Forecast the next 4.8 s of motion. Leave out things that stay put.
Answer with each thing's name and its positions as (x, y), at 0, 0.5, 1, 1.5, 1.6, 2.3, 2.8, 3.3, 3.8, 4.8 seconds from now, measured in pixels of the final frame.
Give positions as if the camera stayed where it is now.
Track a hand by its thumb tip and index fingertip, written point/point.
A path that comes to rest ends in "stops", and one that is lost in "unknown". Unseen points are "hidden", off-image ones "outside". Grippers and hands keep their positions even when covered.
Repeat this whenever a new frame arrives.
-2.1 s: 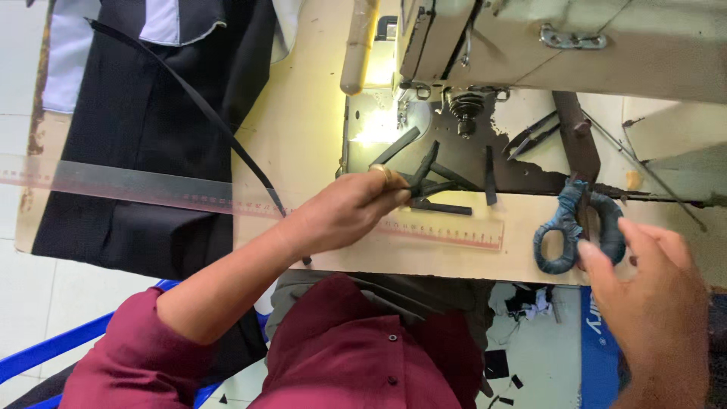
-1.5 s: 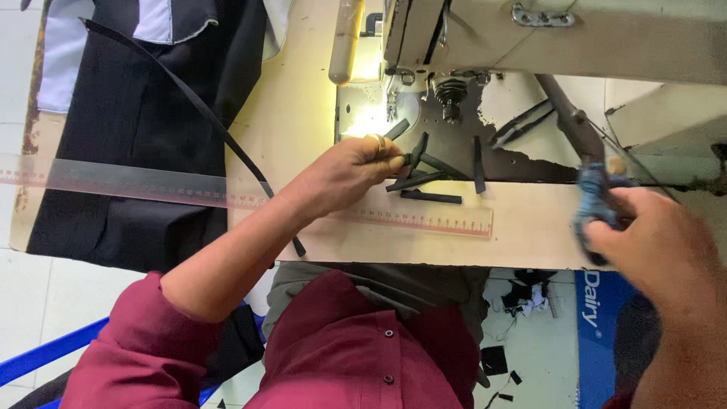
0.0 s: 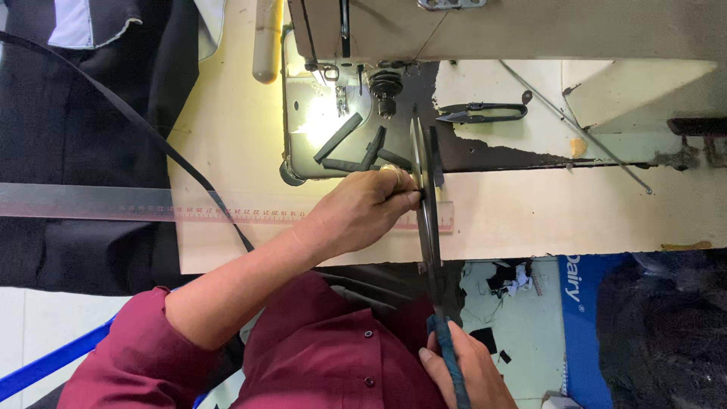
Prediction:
large scissors with blue wrapped handles: (435, 273) (547, 270) (560, 193) (512, 131) (502, 133) stops
bunch of short black fabric strips: hidden (333, 155) (258, 173) (250, 179) (246, 173) (274, 121) (266, 119) (285, 129) (272, 123) (275, 129)
short black fabric strip: (337, 137) (337, 137) (337, 137) (337, 137) (337, 137) (328, 139) (329, 125) (308, 127) hidden hidden
short black fabric strip: (374, 148) (374, 148) (374, 148) (374, 148) (374, 148) (374, 148) (344, 159) (323, 155) hidden hidden
short black fabric strip: (394, 159) (394, 159) (394, 159) (394, 159) (394, 159) hidden hidden hidden (381, 153) (397, 141)
left hand: (416, 195)/(412, 206) (339, 166)/(350, 167) (273, 180)/(259, 177) (256, 157)/(270, 148) (256, 150)/(266, 143) (276, 104)/(291, 81) (288, 119)/(289, 76) (290, 121)/(297, 84) (278, 104)/(285, 81) (284, 113)/(290, 87)
right hand: (419, 347)/(425, 354) (500, 335)/(508, 340) (528, 234)/(560, 261) (501, 187)/(531, 185) (495, 174)/(516, 145) (332, 134)/(332, 129) (321, 136)/(330, 128) (288, 124)/(298, 125) (373, 146)/(369, 141) (393, 150)/(397, 147)

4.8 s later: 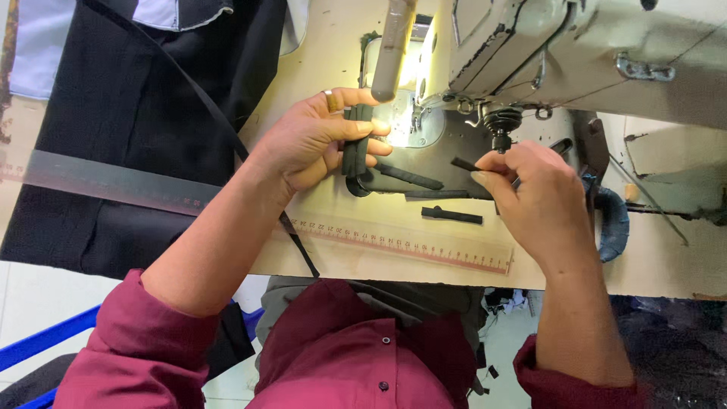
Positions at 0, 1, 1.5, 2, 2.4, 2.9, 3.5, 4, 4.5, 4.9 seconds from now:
bunch of short black fabric strips: (357, 141) (354, 145) (356, 146) (363, 162) (358, 205) (339, 142) (350, 164) (356, 181) (322, 126) (353, 162)
short black fabric strip: (437, 195) (431, 193) (454, 214) (420, 227) hidden hidden hidden hidden hidden hidden
short black fabric strip: (452, 216) (452, 216) (446, 218) (421, 227) hidden hidden hidden hidden hidden hidden
short black fabric strip: (498, 185) (498, 185) (498, 185) (498, 185) (498, 185) (502, 155) (415, 177) (384, 182) hidden hidden
left hand: (372, 127)/(377, 101) (370, 125)/(377, 104) (371, 129)/(378, 110) (380, 148)/(394, 133) (395, 180)/(415, 180) (365, 120)/(369, 101) (383, 145)/(388, 133) (393, 163)/(400, 149) (341, 85)/(342, 78) (394, 175)/(389, 163)
right hand: (471, 177)/(475, 175) (450, 195)/(456, 190) (476, 227)/(479, 219) (444, 244)/(451, 239) (396, 192)/(399, 186) (495, 159)/(514, 163) (441, 164)/(436, 160) (406, 164)/(411, 156) (428, 184)/(432, 184) (421, 200)/(421, 196)

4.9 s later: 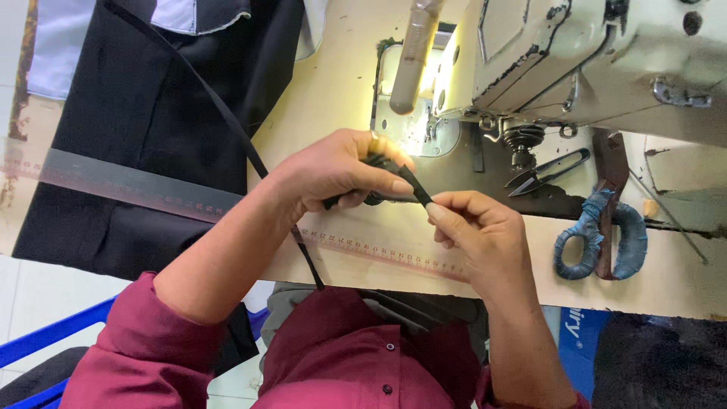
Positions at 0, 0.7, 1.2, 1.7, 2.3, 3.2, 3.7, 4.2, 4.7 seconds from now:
bunch of short black fabric strips: (366, 170) (353, 157) (344, 152) (344, 142) (362, 142) (380, 176) (370, 150) (368, 157) (374, 161)
short black fabric strip: (416, 187) (424, 168) (550, 152) hidden hidden hidden hidden hidden hidden
left hand: (407, 185)/(402, 172) (388, 158)/(382, 161) (369, 96)/(377, 108) (379, 107)/(377, 95) (398, 146)/(387, 145) (411, 198)/(404, 192) (400, 174)/(401, 159) (398, 180)/(400, 162) (399, 184)/(405, 171)
right hand: (433, 210)/(433, 206) (455, 184)/(463, 161) (561, 172)/(564, 154) (473, 144)/(505, 143) (440, 158)/(467, 159) (446, 204)/(445, 202) (452, 191)/(459, 171) (464, 189)/(474, 165) (421, 193)/(417, 190)

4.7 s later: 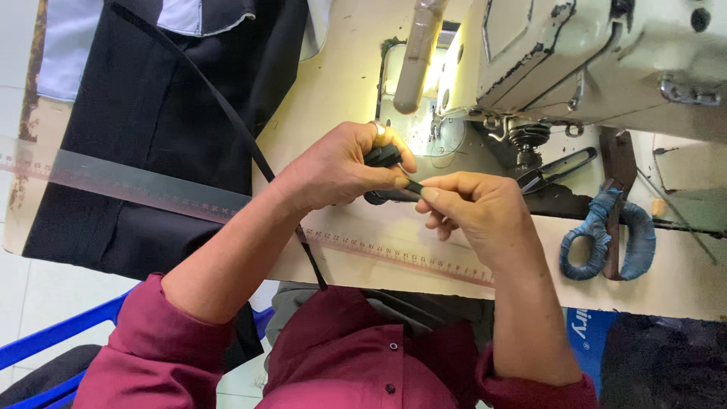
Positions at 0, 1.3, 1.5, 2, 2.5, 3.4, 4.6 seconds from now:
bunch of short black fabric strips: (379, 160) (368, 141) (357, 128) (355, 127) (359, 134) (361, 133) (370, 173)
left hand: (405, 183)/(411, 170) (390, 166)/(397, 141) (388, 152)/(385, 124) (389, 151)/(384, 125) (389, 158)/(387, 132) (394, 154)/(389, 133) (411, 161)/(410, 162)
right hand: (427, 193)/(423, 190) (425, 193)/(417, 198) (424, 191)/(417, 188) (466, 165)/(455, 173) (467, 163)/(456, 173) (466, 165)/(461, 168) (419, 165)/(420, 172)

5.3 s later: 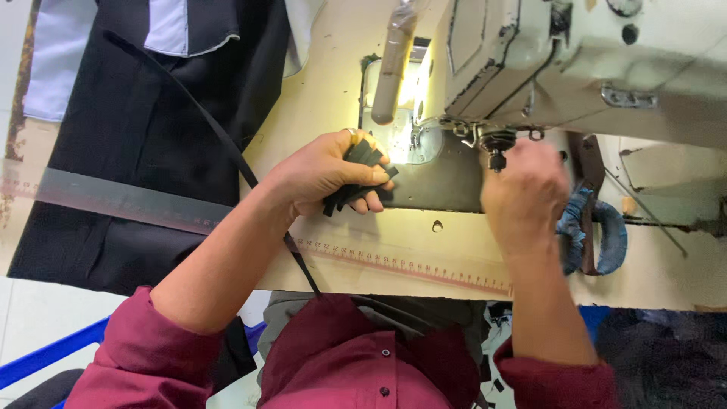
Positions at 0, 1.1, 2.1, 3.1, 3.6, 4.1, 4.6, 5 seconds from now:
bunch of short black fabric strips: (354, 176) (347, 176) (353, 183) (367, 183) (366, 175) (373, 184) (369, 181) (369, 199)
left hand: (387, 179)/(385, 165) (370, 121)/(378, 145) (371, 173)/(372, 128) (395, 177)/(402, 160) (391, 167)/(390, 143) (396, 171)/(392, 159) (390, 137)/(401, 171) (397, 153)/(410, 195)
right hand: (486, 155)/(502, 155) (411, 220)/(440, 184) unknown

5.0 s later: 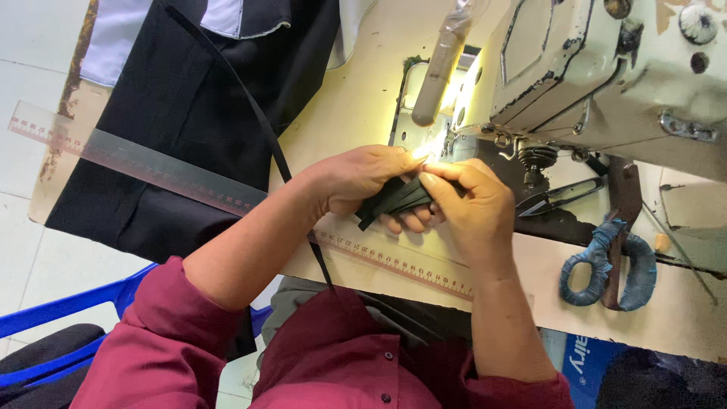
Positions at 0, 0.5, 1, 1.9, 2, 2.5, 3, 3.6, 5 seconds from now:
long black fabric strip: (267, 131) (267, 131) (267, 131) (267, 131) (267, 131) (328, 204) (309, 225) (366, 233) (276, 204)
bunch of short black fabric strips: (395, 198) (392, 184) (403, 212) (566, 159) (567, 160) (567, 178) stops
left hand: (430, 156)/(437, 199) (426, 185)/(415, 185) (422, 199)/(422, 197) (343, 230)/(362, 222) (287, 196)/(322, 192) (309, 164)/(319, 171) (287, 231)/(298, 217) (368, 244)/(382, 223) (414, 231)/(416, 225)
right hand: (425, 174)/(431, 162) (380, 234)/(427, 182) (441, 255)/(462, 221) (578, 183)/(584, 174) (569, 179)/(579, 168) (397, 235)/(404, 205) (392, 257)/(395, 244) (464, 255)/(445, 267) (588, 169)/(589, 165)

